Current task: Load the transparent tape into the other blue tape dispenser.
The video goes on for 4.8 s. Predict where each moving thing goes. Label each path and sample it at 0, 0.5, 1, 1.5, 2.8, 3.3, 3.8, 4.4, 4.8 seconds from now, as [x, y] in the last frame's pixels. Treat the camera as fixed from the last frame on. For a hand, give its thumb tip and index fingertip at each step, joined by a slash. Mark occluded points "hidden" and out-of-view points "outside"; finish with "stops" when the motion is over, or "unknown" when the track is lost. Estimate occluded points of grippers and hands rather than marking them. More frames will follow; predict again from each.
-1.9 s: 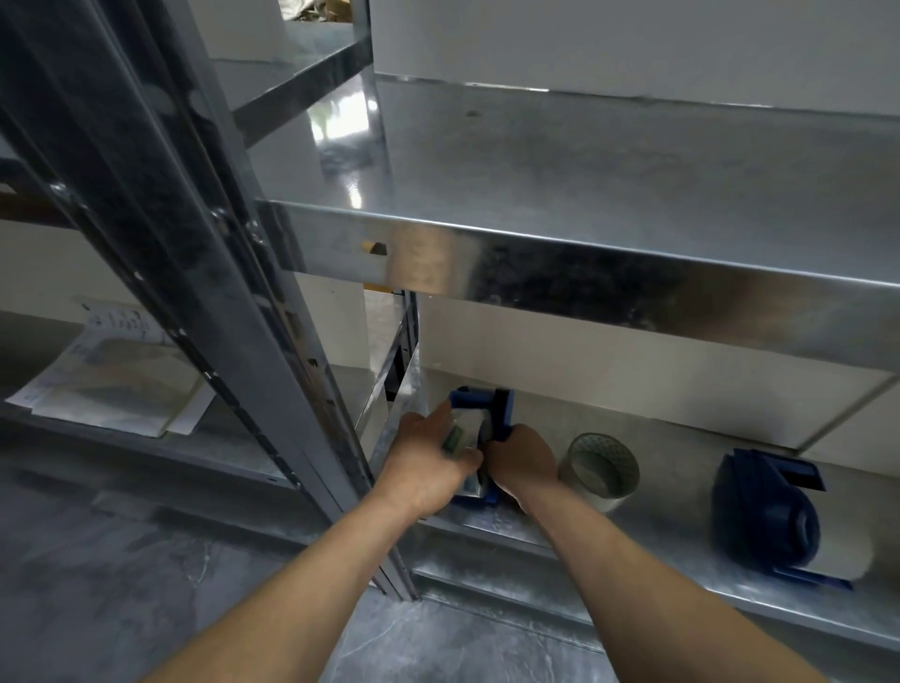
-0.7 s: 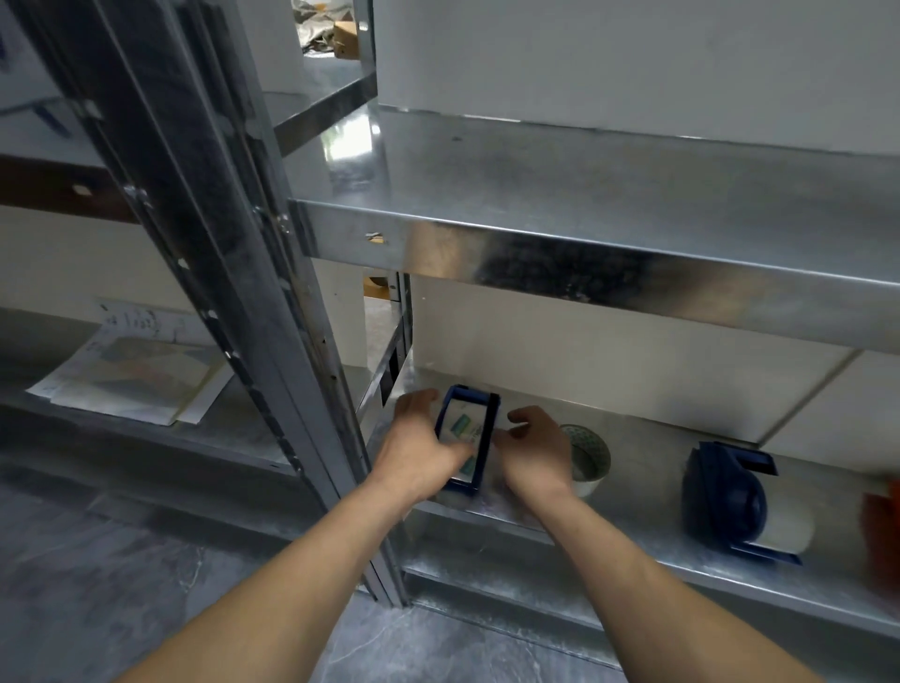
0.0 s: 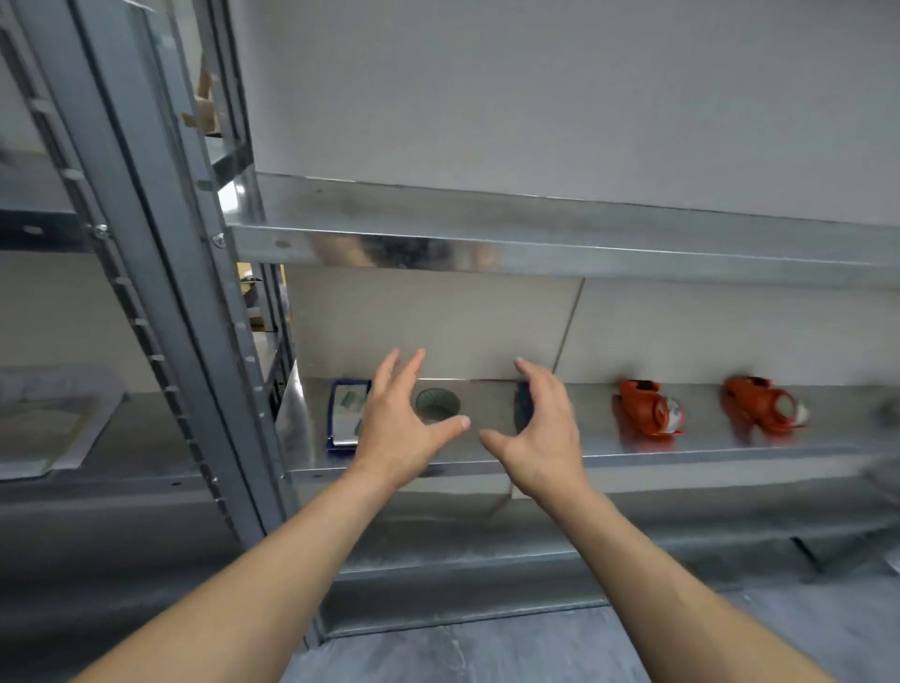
left hand: [465, 420]/[425, 353] [693, 436]/[625, 347] outside/[874, 414] outside outside outside outside outside/[863, 373] [808, 419]/[745, 383]
right hand: [483, 431]/[514, 364] [732, 447]/[801, 384] outside outside outside outside outside outside [811, 411]/[784, 371]

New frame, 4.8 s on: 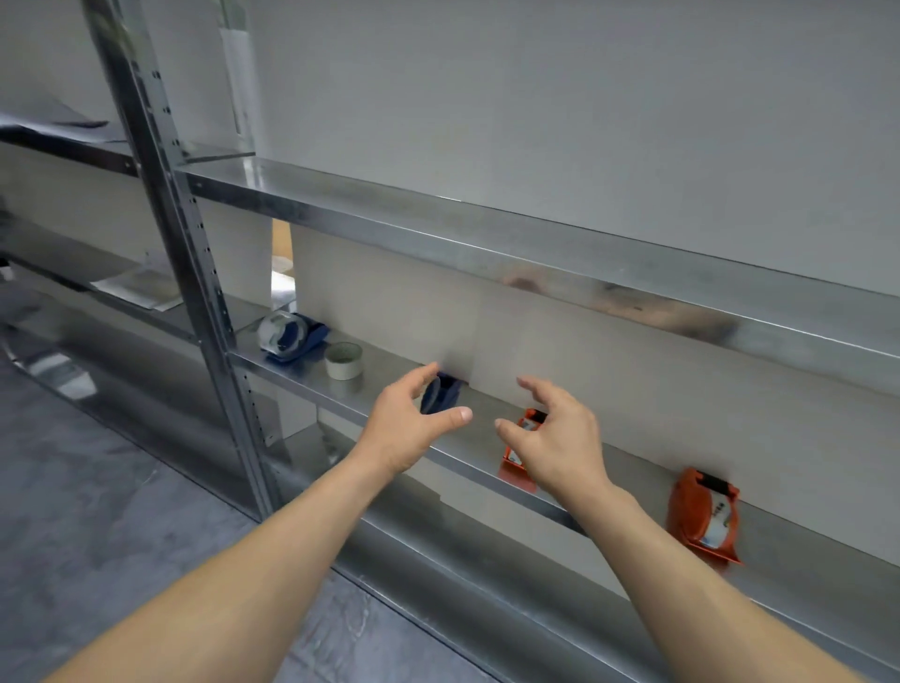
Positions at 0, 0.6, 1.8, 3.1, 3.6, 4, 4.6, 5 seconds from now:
blue tape dispenser: [443, 394] [443, 394] [424, 402] [411, 388] [409, 383] stops
empty tape core: [427, 394] [427, 394] [427, 394] [420, 375] [464, 406] [463, 406] [469, 413] [469, 413]
left hand: [466, 416]/[443, 366] [417, 362]/[400, 327] [412, 373]/[429, 356] [416, 357]/[421, 349] [407, 361]/[417, 349] [404, 361]/[415, 348] [404, 368]/[416, 354] [401, 372]/[416, 354]
right hand: [497, 422]/[513, 381] [455, 370]/[463, 330] [419, 421]/[443, 402] [414, 384]/[413, 382] [457, 407]/[462, 402] [447, 409]/[456, 396] [402, 416]/[409, 419] [401, 416]/[408, 425]

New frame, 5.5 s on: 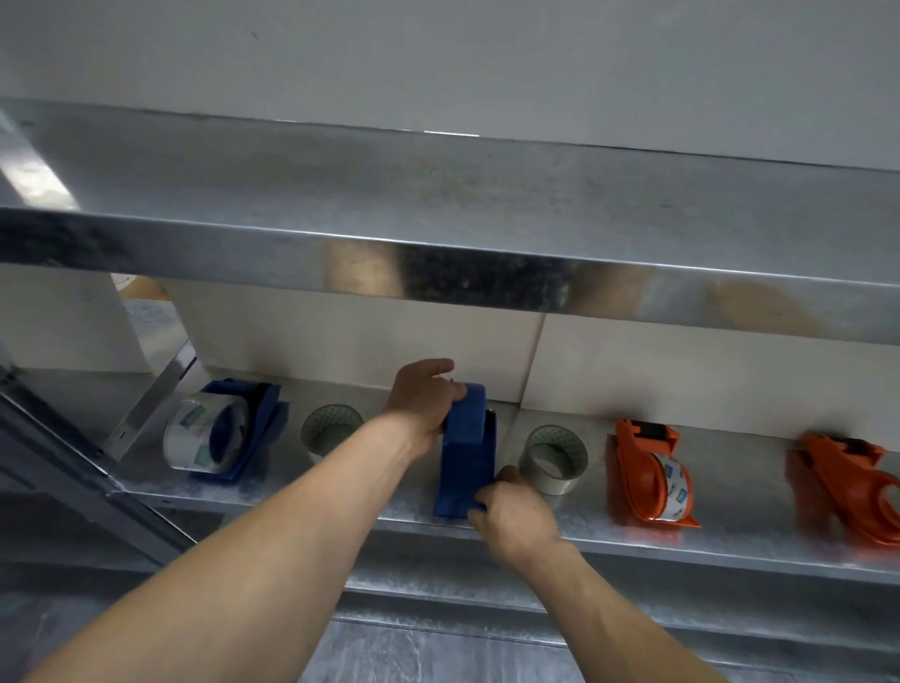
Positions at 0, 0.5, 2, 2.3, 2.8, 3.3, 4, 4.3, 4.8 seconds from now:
left hand: [461, 392]/[454, 365] [467, 399]/[455, 371] [798, 580]/[734, 513] outside unknown
right hand: [472, 503]/[480, 506] [467, 503]/[476, 499] outside unknown

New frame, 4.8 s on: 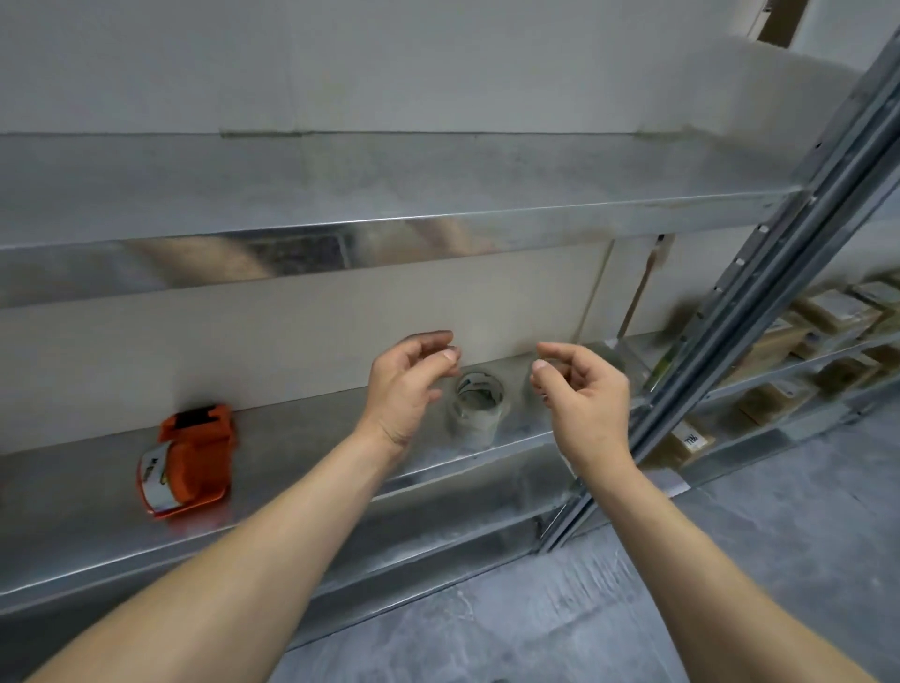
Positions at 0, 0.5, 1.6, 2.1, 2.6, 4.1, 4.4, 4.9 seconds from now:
transparent tape roll: [478, 401] [477, 397] [405, 365] [268, 468] outside outside outside outside
left hand: [455, 354]/[458, 338] [483, 354]/[464, 339] [423, 362]/[402, 340] [197, 468]/[189, 458] unknown
right hand: [538, 364]/[538, 348] [521, 415]/[491, 375] [450, 368]/[446, 370] [292, 541]/[242, 515] unknown

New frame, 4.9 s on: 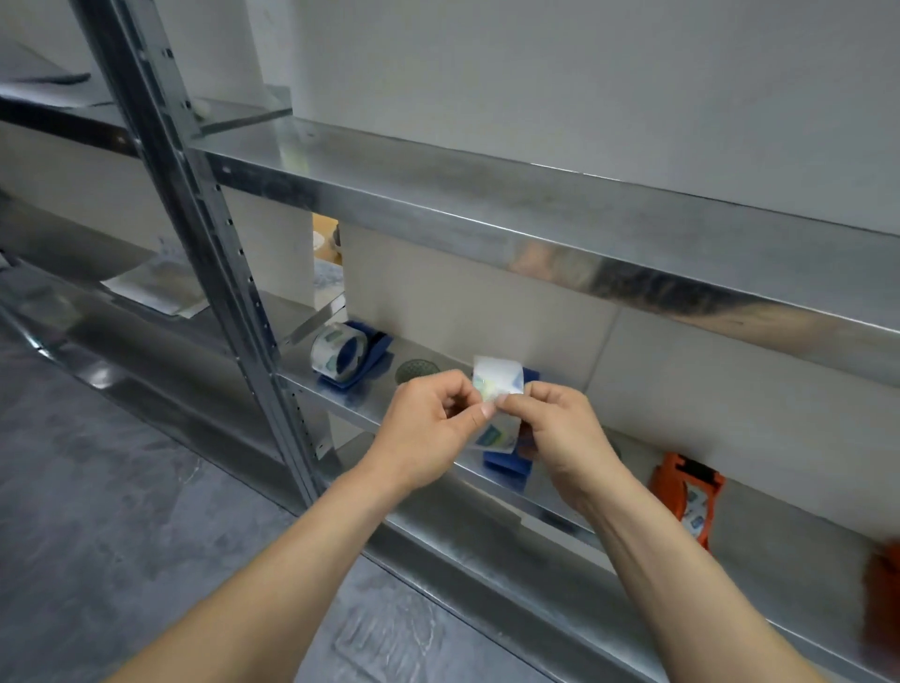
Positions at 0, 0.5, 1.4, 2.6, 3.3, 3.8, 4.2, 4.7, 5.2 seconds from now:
blue tape dispenser: [512, 453] [512, 420] [501, 430] [509, 432] [508, 432] [504, 431] [512, 423] [526, 407] [517, 407]
transparent tape roll: [496, 403] [581, 409] [517, 396] [506, 426] [501, 428] [495, 427] [488, 416] [485, 396] [491, 385]
left hand: [492, 406]/[480, 419] [501, 390]/[496, 384] [511, 360]/[518, 385] [497, 422]/[504, 404] [514, 391]/[512, 420] [504, 402]/[502, 419] [492, 382]/[495, 399] [486, 358]/[486, 377] [495, 351]/[484, 363]
right hand: [490, 396]/[500, 419] [590, 420]/[582, 402] [525, 396]/[520, 380] [516, 446]/[516, 441] [504, 454]/[504, 443] [502, 448]/[505, 439] [514, 446]/[516, 428] [518, 429]/[526, 395] [486, 421]/[496, 399]

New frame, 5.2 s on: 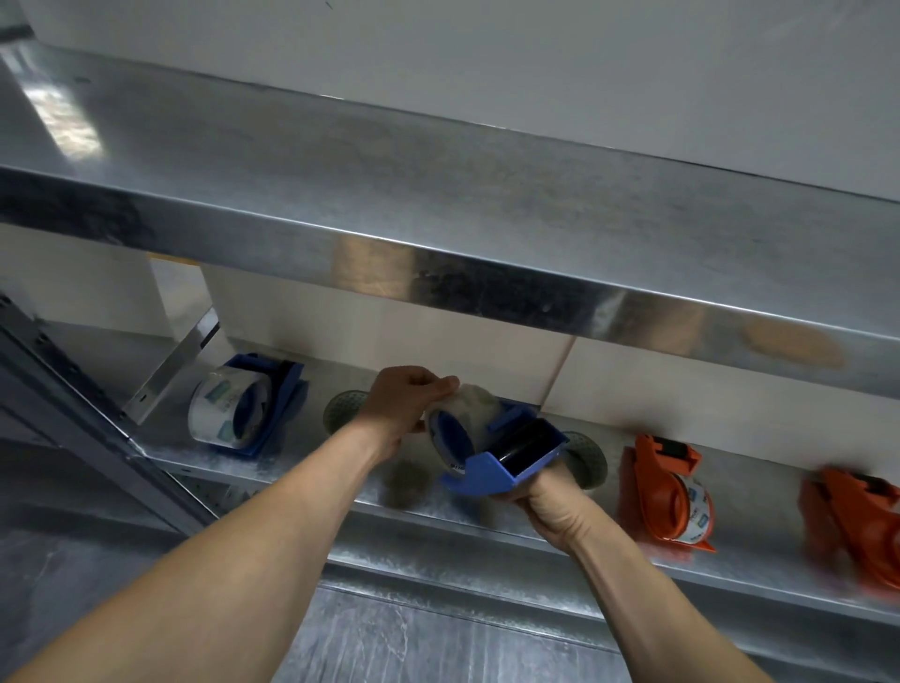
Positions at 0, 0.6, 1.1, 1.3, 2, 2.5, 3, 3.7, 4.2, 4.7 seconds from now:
blue tape dispenser: [502, 448] [490, 456] [488, 460] [489, 460] [494, 456] [495, 457] [487, 453] [514, 444] [503, 454] [492, 456]
transparent tape roll: [464, 427] [473, 417] [471, 421] [473, 421] [478, 414] [481, 414] [482, 407] [476, 423] [486, 398] [482, 396]
left hand: [457, 378]/[448, 397] [462, 379]/[456, 399] [467, 395]/[465, 403] [467, 395]/[477, 398] [464, 396]/[471, 403] [467, 401]/[470, 405] [470, 388]/[475, 400] [456, 392]/[462, 391] [474, 377]/[481, 388] [469, 366]/[476, 381]
right hand: [474, 483]/[473, 441] [481, 469]/[490, 449] [475, 477]/[490, 454] [475, 479]/[491, 456] [481, 472]/[495, 448] [480, 485]/[498, 451] [477, 499]/[487, 453] [494, 491]/[500, 455] [489, 500]/[491, 459] [487, 507]/[489, 468]

